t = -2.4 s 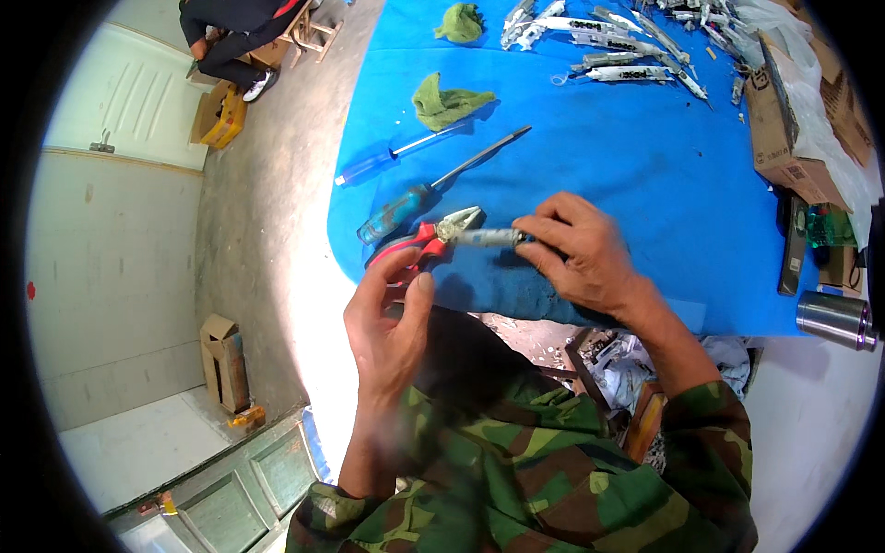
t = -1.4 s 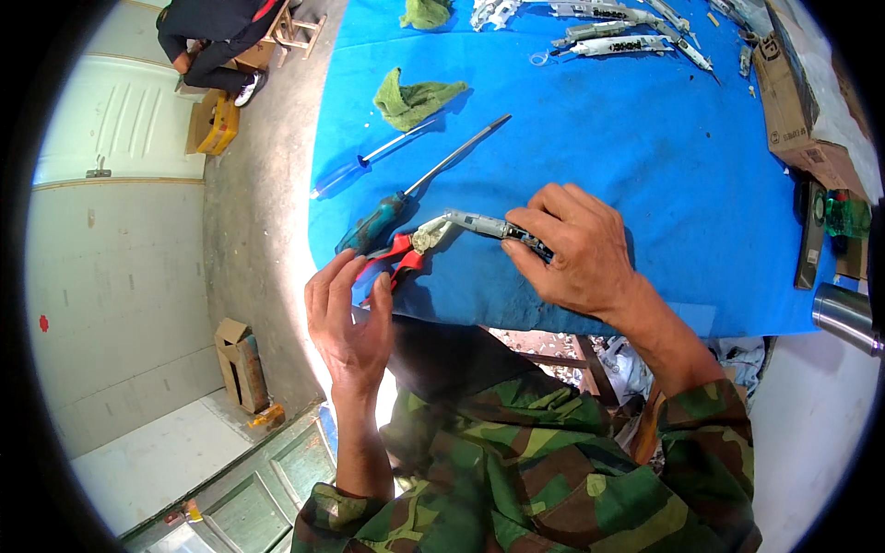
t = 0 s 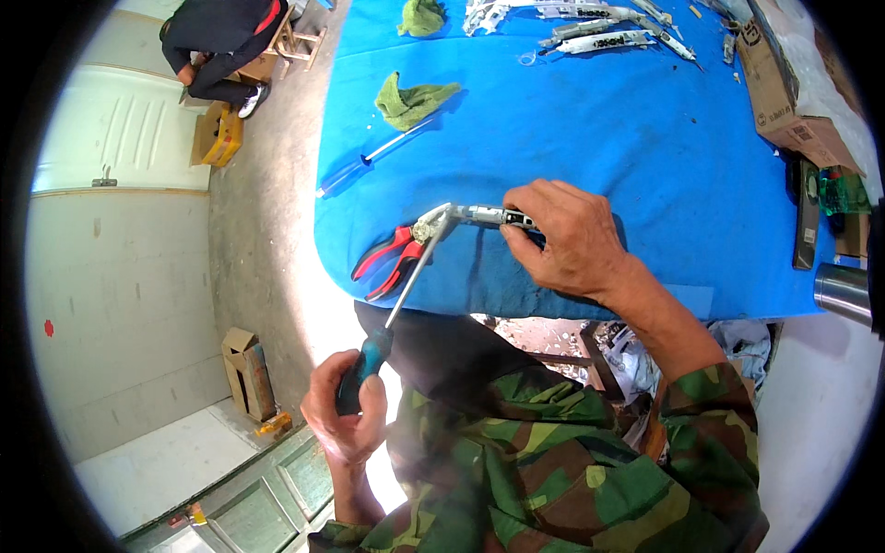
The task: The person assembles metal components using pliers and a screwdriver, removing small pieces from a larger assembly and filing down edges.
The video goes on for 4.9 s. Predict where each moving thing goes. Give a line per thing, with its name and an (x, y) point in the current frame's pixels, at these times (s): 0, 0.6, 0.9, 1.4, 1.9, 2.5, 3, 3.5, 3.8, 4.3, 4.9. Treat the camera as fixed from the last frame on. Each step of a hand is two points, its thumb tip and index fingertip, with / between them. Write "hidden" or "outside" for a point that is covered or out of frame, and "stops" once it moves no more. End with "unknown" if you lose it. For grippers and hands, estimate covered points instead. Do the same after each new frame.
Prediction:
teal-handled screwdriver: (384, 332) (400, 335) (402, 335) (411, 335) (403, 332) (406, 334) (411, 334) (400, 328) (381, 337) (354, 276) (365, 227)
small metal motor assembly: (501, 217) (501, 216) (499, 213) (498, 214) (497, 217) (500, 215) (499, 216) (494, 220) (503, 213) (505, 215) (500, 271)
gray plastic frame: (474, 214) (478, 211) (477, 209) (475, 210) (474, 214) (473, 213) (475, 215) (473, 215) (477, 217) (484, 224) (487, 279)
left hand: (369, 377)/(351, 354) (381, 381)/(373, 352) (385, 380)/(375, 350) (412, 377)/(392, 339) (400, 360)/(386, 329) (403, 363)/(388, 334) (404, 367)/(393, 336) (391, 350)/(389, 329) (376, 359)/(369, 335) (352, 303)/(334, 280) (359, 251)/(344, 226)
right hand: (513, 228)/(514, 211) (502, 233)/(509, 213) (501, 230)/(510, 215) (501, 230)/(514, 217) (499, 232)/(521, 225) (501, 231)/(521, 223) (500, 235)/(518, 223) (500, 239)/(519, 226) (508, 230)/(512, 207) (515, 231)/(522, 206) (502, 290)/(511, 260)

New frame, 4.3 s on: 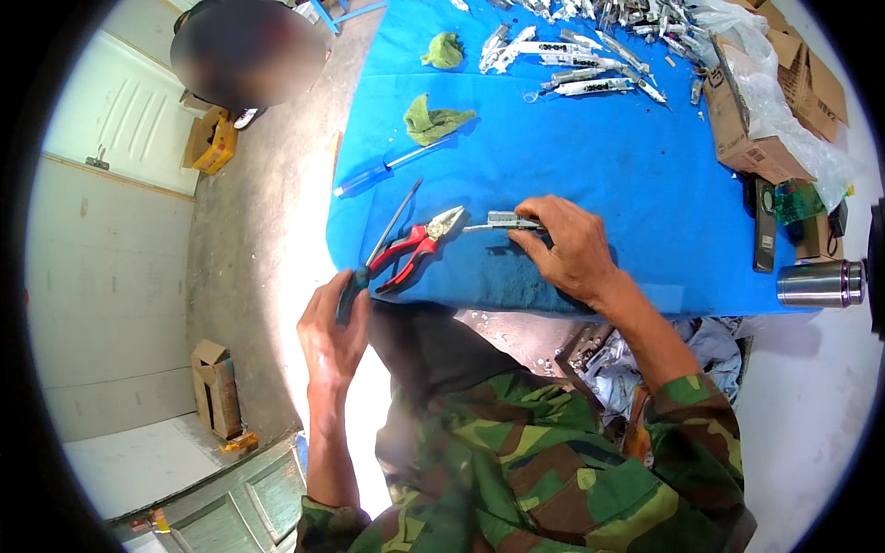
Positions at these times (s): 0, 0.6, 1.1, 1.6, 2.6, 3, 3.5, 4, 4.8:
teal-handled screwdriver: (365, 270) (382, 224) stops
small metal motor assembly: (509, 220) (508, 260) (456, 324) (441, 338) (447, 344) (444, 343) (446, 325) (454, 337) (454, 339)
gray plastic frame: (491, 227) (497, 267) (468, 339) (461, 349) (448, 368) (447, 367) (433, 325) (443, 338) (438, 339)
left hand: (360, 295)/(345, 272) (373, 246)/(362, 222) (425, 305)/(439, 320) (414, 327)/(434, 336) (411, 333)/(428, 347) (412, 337)/(426, 349) (445, 361)/(437, 341) (436, 374)/(440, 359) (432, 375)/(424, 359)
right hand: (516, 235)/(524, 213) (508, 279)/(519, 249) (452, 339)/(462, 311) (447, 351)/(447, 335) (458, 348)/(443, 347) (450, 348)/(438, 347) (446, 335)/(443, 322) (448, 346)/(448, 342) (444, 351)/(442, 339)

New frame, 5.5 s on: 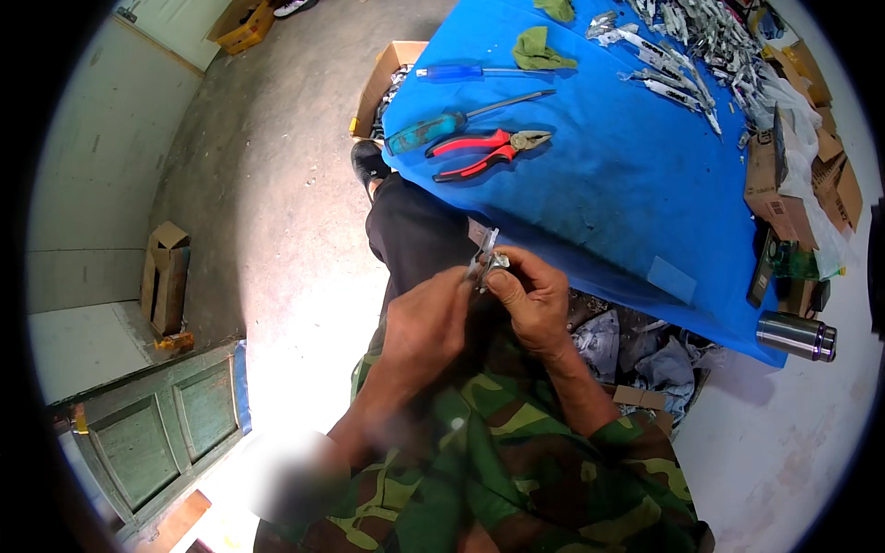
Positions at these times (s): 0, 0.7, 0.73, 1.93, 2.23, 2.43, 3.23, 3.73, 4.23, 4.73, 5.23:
red-handled pliers: (501, 147) (501, 147) (501, 147) (501, 147) (501, 147) (501, 147) (498, 167) (512, 231) (491, 232) (494, 232) (476, 255)
small metal motor assembly: (499, 261) (504, 265) (503, 266) (516, 269) (571, 231) (599, 221) (589, 199) (590, 206) (563, 216) (548, 217) (530, 222)
gray plastic frame: (484, 259) (484, 260) (482, 260) (499, 259) (556, 241) (584, 224) (573, 203) (571, 210) (543, 221) (527, 226) (510, 241)
left hand: (466, 286)/(467, 273) (472, 291)/(470, 276) (472, 288)/(470, 271) (493, 255)/(489, 260) (429, 168)/(414, 148) (422, 153)/(412, 130) (469, 187)/(464, 186) (494, 279)/(496, 250) (467, 283)/(489, 242) (479, 283)/(486, 242) (466, 281)/(469, 244)
right hand: (487, 276)/(484, 253) (490, 285)/(490, 257) (489, 287)/(490, 258) (506, 285)/(509, 260) (572, 231)/(559, 217) (600, 217)/(585, 205) (584, 211)/(580, 189) (586, 217)/(577, 193) (561, 228)/(550, 204) (545, 226)/(534, 201) (527, 236)/(521, 214)

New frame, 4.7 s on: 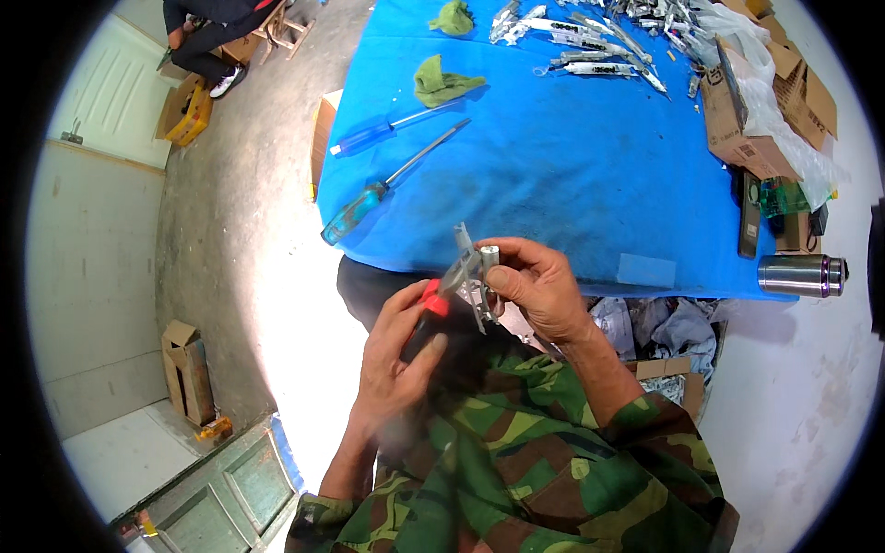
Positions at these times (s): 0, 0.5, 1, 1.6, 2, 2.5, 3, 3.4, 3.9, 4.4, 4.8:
red-handled pliers: (437, 297) (433, 316) (439, 317) (447, 335) (441, 330) (435, 325) (424, 318) (422, 315) (429, 322) (424, 312) (426, 309)
small metal motor assembly: (489, 261) (474, 270) (483, 267) (480, 275) (476, 273) (481, 274) (487, 260) (472, 286) (586, 265) (587, 240) (587, 219)
gray plastic frame: (472, 276) (463, 291) (468, 290) (471, 302) (468, 300) (468, 297) (452, 289) (444, 276) (546, 246) hidden hidden
left hand: (441, 343)/(438, 302) (434, 338)/(428, 302) (441, 341)/(444, 318) (464, 357)/(475, 361) (457, 350)/(465, 353) (441, 350)/(441, 329) (426, 335)/(423, 316) (435, 337)/(428, 311) (434, 347)/(430, 317) (436, 333)/(431, 316) (438, 330)/(433, 313)
right hand: (487, 273)/(474, 248) (474, 287)/(465, 264) (476, 282)/(468, 260) (482, 280)/(461, 269) (475, 280)/(458, 268) (477, 286)/(466, 270) (481, 274)/(472, 258) (459, 307)/(450, 281) (572, 274)/(565, 259) (701, 395)/(702, 393) (699, 372)/(696, 370)

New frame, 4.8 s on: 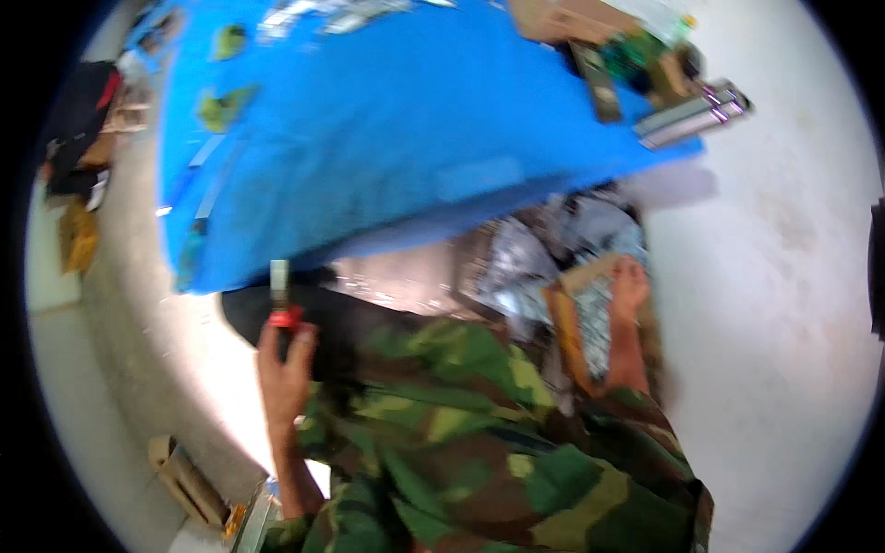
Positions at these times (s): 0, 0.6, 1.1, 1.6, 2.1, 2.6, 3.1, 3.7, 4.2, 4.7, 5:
red-handled pliers: (283, 314) (176, 283) (184, 219) stops
small metal motor assembly: (374, 156) (364, 129) (300, 113) (302, 114) (306, 100) (290, 138) (292, 146) (292, 154) stops
left hand: (304, 330)/(299, 316) (194, 290)/(178, 287) (193, 224)/(177, 220) (199, 243)/(178, 224) (213, 259)/(194, 240) (263, 178)/(254, 154) (276, 155)/(275, 145) (273, 165)/(267, 159) (266, 150)/(273, 165) (262, 154)/(272, 161) (264, 160)/(257, 147)
right hand: (625, 259)/(621, 259) (364, 146)/(354, 116) (302, 126)/(289, 106) (303, 127)/(293, 105) (306, 111)/(292, 101) (297, 139)/(276, 146) (297, 145)/(283, 156) (289, 163)/(283, 161) (288, 161)/(284, 159) (286, 156)/(275, 146) (287, 167)/(276, 149)

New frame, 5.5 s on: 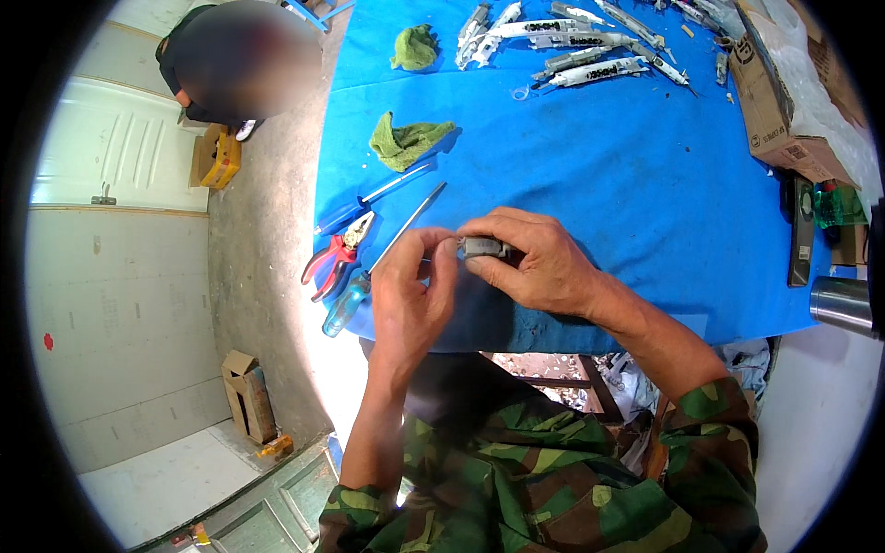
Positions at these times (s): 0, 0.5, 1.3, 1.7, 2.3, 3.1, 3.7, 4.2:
small metal motor assembly: (480, 247) (482, 249) (479, 255) (477, 256) (477, 257) (490, 249) (464, 307) (410, 366)
left hand: (448, 242)/(448, 242) (457, 255)/(450, 239) (451, 255)/(448, 248) (447, 246)/(448, 249) (450, 256)/(454, 252) (442, 265)/(444, 261) (444, 321)/(450, 307) (390, 366)/(394, 368)
right hand: (478, 263)/(465, 237) (476, 261)/(469, 234) (474, 269)/(466, 245) (474, 268)/(464, 244) (474, 270)/(471, 244) (498, 227)/(488, 248) (470, 299)/(464, 305) (414, 355)/(412, 356)

